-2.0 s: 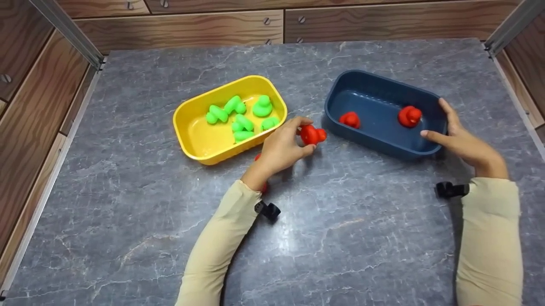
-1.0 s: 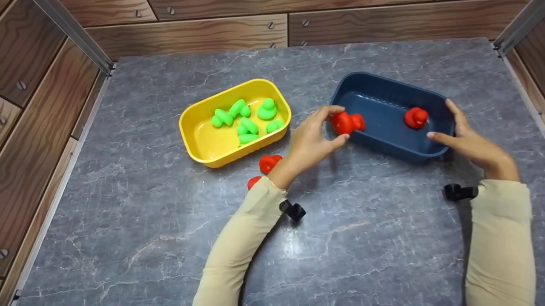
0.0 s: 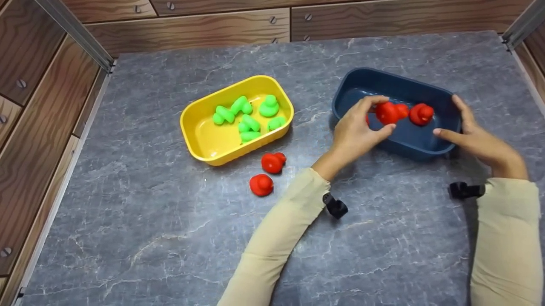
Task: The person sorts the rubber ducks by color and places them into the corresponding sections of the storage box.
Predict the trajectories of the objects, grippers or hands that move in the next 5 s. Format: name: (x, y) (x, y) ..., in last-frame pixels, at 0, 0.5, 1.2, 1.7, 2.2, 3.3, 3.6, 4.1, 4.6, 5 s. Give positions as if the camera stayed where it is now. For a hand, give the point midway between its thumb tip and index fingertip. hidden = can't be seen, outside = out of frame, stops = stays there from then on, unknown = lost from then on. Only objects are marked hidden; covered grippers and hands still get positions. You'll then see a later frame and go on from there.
red rubber duck: (390, 112) (396, 114) (402, 117) stops
left hand: (395, 119) (400, 120) (403, 124) (381, 134) (357, 143) (283, 164) (277, 176) (275, 187) (272, 189) (270, 190)

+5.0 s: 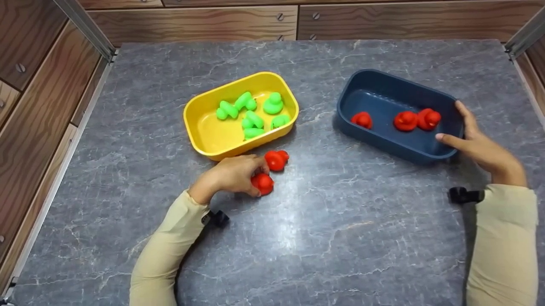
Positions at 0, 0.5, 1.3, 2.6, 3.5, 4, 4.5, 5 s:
red rubber duck: (263, 184) (268, 187) (275, 186) (354, 144) (396, 125) (401, 117) (398, 115) (389, 118)
left hand: (271, 188) (277, 191) (284, 191) (362, 152) (404, 132) (409, 123) (405, 121) (409, 120)

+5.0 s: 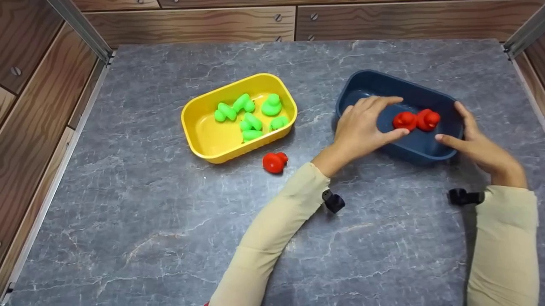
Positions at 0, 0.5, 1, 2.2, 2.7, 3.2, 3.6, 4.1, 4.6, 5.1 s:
red rubber duck: (388, 119) (378, 123) (367, 127) stops
red rubber duck: (274, 162) (274, 162) (274, 162) (274, 162) (274, 162) (278, 162) (277, 163) (280, 165) (285, 169) (290, 167)
left hand: (409, 121) (415, 140) (386, 156) (303, 163) (297, 167) (293, 168) (291, 168) (293, 171) (299, 173) (305, 172)

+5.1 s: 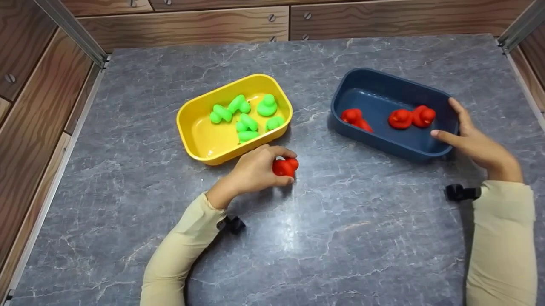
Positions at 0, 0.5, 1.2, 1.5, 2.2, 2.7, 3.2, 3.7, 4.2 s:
red rubber duck: (285, 167) (309, 148) (353, 129) (374, 127) (394, 116) (389, 113) (389, 132) stops
left hand: (301, 172) (324, 153) (367, 135) (387, 134) (408, 124) (404, 120) (408, 116) (399, 115) (376, 112)

